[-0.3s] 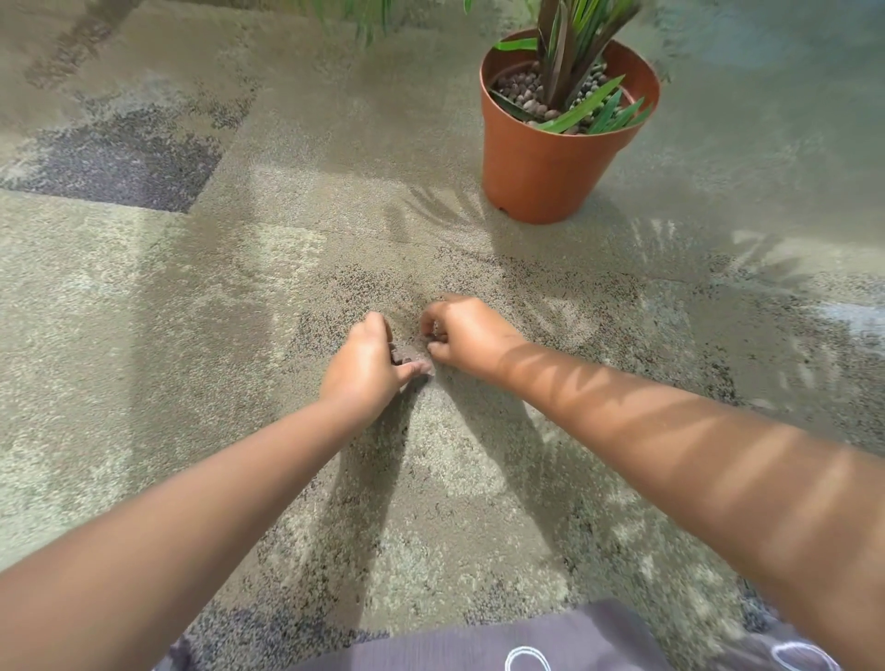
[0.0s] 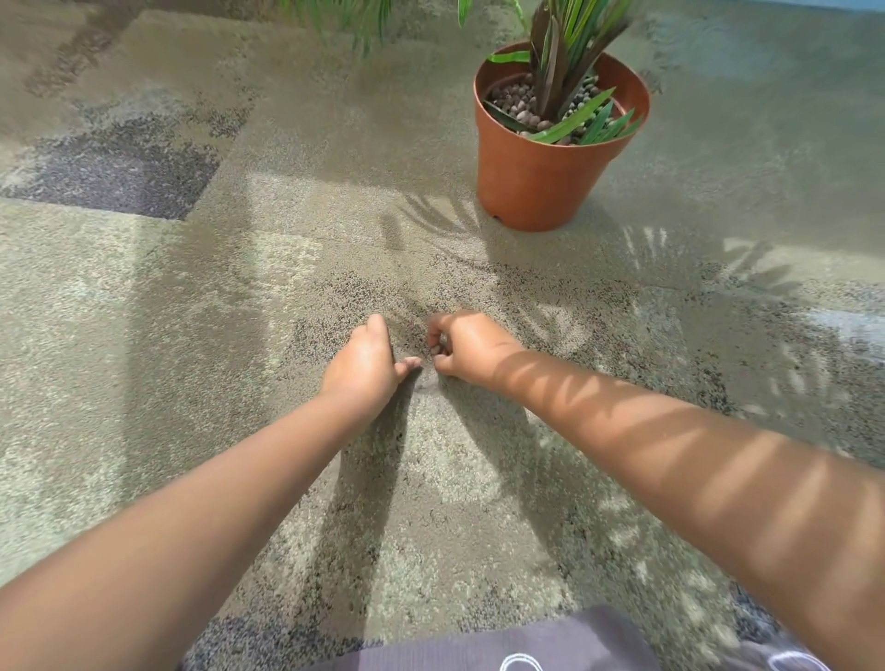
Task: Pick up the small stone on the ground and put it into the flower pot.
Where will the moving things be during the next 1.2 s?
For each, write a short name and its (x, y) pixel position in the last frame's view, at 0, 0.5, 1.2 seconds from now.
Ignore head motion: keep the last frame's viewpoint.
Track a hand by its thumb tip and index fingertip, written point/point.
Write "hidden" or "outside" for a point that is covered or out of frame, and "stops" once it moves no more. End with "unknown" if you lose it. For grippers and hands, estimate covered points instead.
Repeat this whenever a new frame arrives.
left hand: (418, 357)/(385, 343) (396, 359)/(390, 352) (518, 106)/(506, 105)
right hand: (436, 362)/(430, 349) (440, 362)/(432, 349) (565, 125)/(555, 108)

